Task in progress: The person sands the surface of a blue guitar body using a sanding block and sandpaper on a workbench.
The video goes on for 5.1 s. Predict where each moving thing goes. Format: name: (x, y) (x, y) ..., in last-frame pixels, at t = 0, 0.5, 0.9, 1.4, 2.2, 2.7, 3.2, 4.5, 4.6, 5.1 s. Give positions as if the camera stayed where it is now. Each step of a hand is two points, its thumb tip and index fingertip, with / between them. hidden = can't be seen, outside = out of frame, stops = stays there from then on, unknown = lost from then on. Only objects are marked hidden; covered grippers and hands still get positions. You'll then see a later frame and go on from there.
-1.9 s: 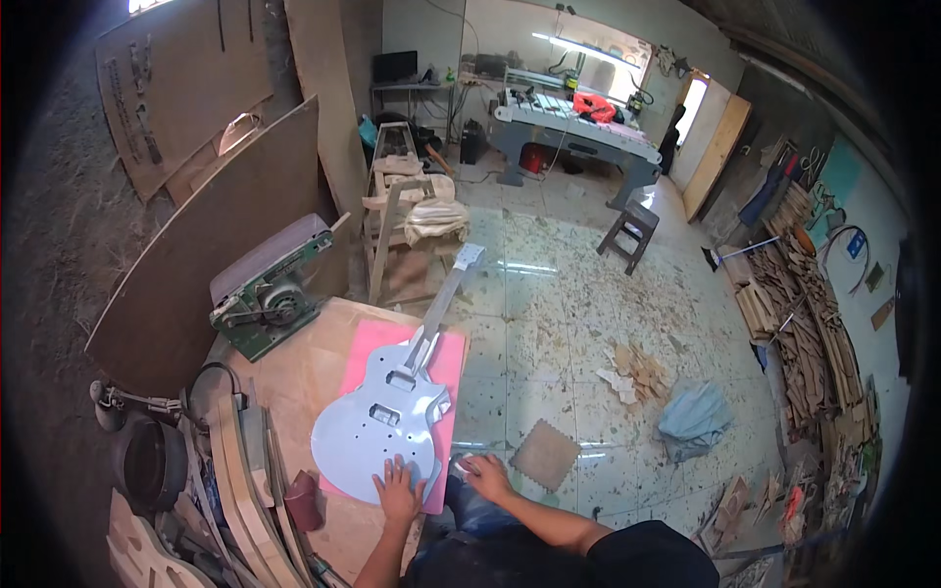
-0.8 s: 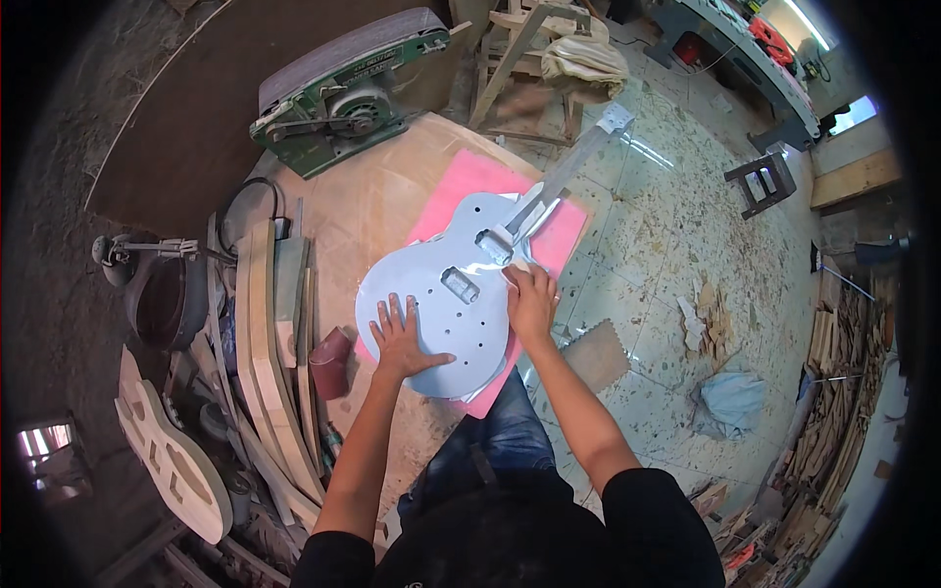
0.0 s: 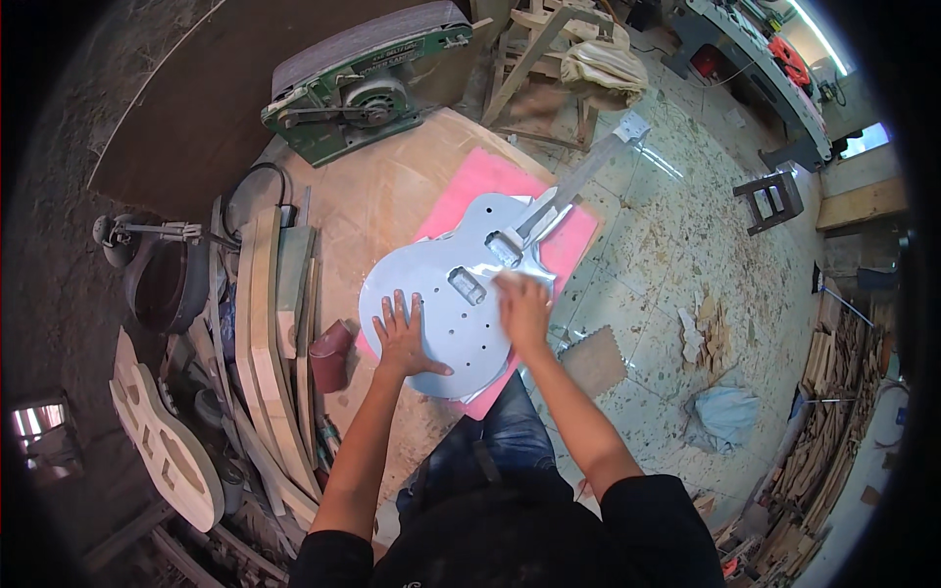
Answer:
wooden sanding block with sandpaper: (509, 282) (513, 273) (511, 265) (504, 282) (520, 267) (504, 283) (487, 317) (600, 432) (601, 437) (596, 420)
right hand: (503, 300)/(498, 281) (501, 297)/(496, 277) (500, 293)/(496, 274) (493, 305)/(490, 285) (506, 292)/(504, 274) (497, 305)/(495, 284) (482, 339)/(478, 317) (596, 430)/(605, 427) (594, 438)/(603, 437) (591, 422)/(603, 418)

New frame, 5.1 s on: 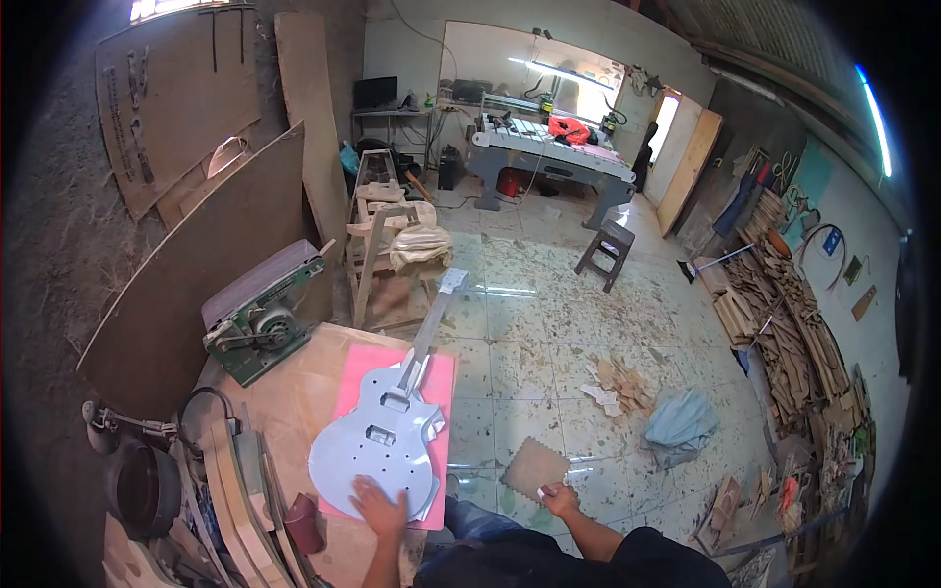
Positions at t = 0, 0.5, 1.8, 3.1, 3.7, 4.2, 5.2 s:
wooden sanding block with sandpaper: (544, 492) (550, 492) (544, 495) (435, 490) (440, 505) (435, 527) (428, 496)
left hand: (404, 494)/(362, 478) (377, 487)/(342, 472) (410, 518)/(369, 502) (420, 487)/(406, 468) (425, 513)/(414, 498) (418, 536)/(397, 506) unknown
right hand: (539, 496)/(550, 488) (544, 493)/(553, 488) (538, 497)/(547, 491) (441, 469)/(417, 476) (434, 486)/(419, 491) (435, 528)/(426, 523) (431, 506)/(417, 498)

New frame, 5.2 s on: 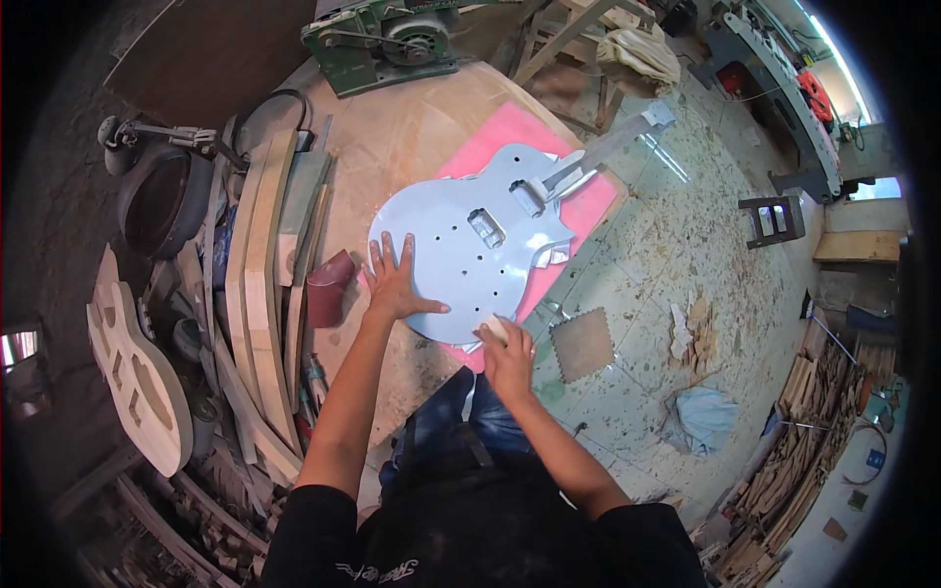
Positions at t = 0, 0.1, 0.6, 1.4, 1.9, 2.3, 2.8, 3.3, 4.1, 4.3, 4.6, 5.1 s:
wooden sanding block with sandpaper: (496, 329) (517, 303) (532, 272) (527, 286) (541, 271) (542, 270) (537, 282) (519, 311) (519, 286) (509, 308) stops
right hand: (491, 342)/(483, 325) (507, 320)/(497, 302) (517, 297)/(510, 278) (519, 303)/(512, 285) (527, 294)/(523, 275) (526, 291)/(523, 272) (527, 295)/(525, 278) (512, 329)/(505, 311) (509, 304)/(506, 286) (502, 327)/(497, 311) stops

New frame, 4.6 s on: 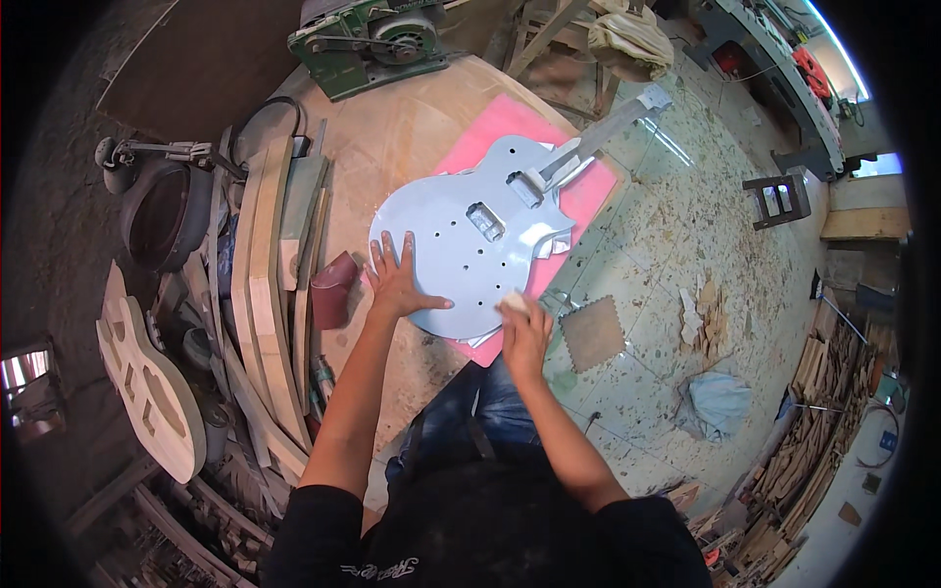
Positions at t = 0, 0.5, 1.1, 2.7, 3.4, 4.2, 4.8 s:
wooden sanding block with sandpaper: (515, 304) (512, 307) (524, 260) (520, 287) (500, 310) (496, 286) (496, 311)
right hand: (507, 323)/(499, 307) (508, 324)/(501, 311) (515, 285)/(510, 269) (511, 313)/(505, 300) (499, 321)/(492, 309) (492, 305)/(486, 292) (492, 326)/(484, 317)

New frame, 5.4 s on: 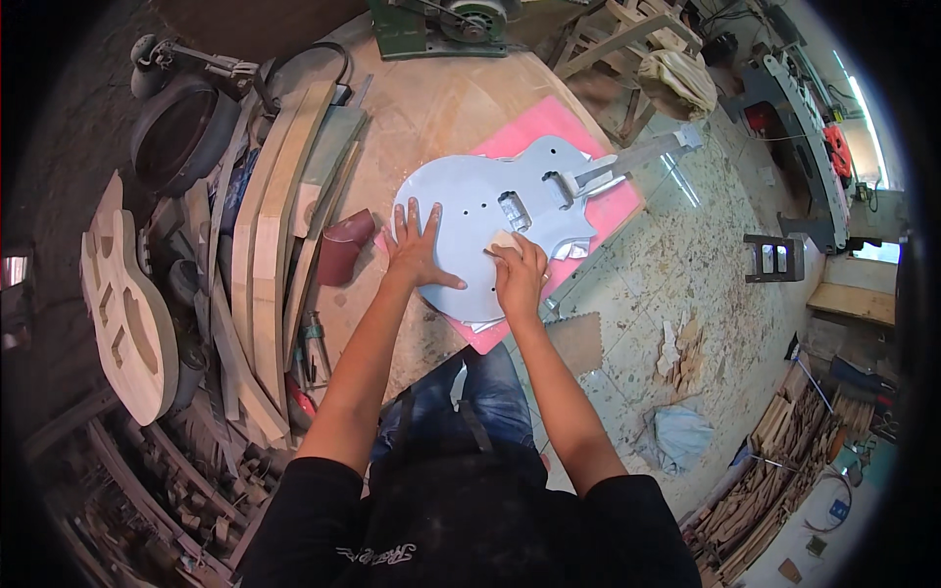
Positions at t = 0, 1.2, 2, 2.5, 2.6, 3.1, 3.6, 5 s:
wooden sanding block with sandpaper: (504, 243) (485, 274) (471, 303) (461, 298) (426, 267) (423, 236) (410, 207) (406, 217)
left hand: (458, 295)/(433, 206) (467, 311)/(430, 272) (495, 322)/(423, 299) (498, 318)/(424, 299) stops
right hand: (498, 273)/(492, 262) (486, 294)/(478, 285) (480, 312)/(467, 309) (477, 306)/(460, 304) (450, 285)/(433, 282) (442, 252)/(431, 246) (424, 224)/(411, 215) (419, 232)/(405, 228)

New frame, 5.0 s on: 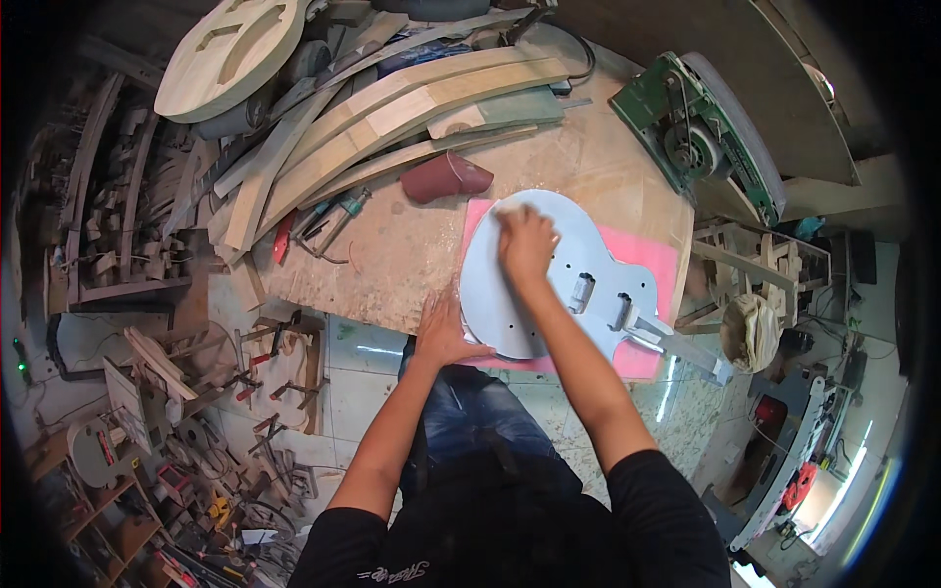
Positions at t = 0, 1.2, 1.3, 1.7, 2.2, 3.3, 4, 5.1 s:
wooden sanding block with sandpaper: (507, 213) (555, 214) (558, 221) (568, 231) (518, 225) (496, 312) (538, 286) (532, 307)
right hand: (504, 233)/(498, 219) (544, 236)/(543, 220) (548, 243)/(548, 227) (558, 252)/(559, 238) (510, 258)/(508, 240) (506, 318)/(505, 303) (531, 307)/(533, 289) (528, 326)/(529, 313)

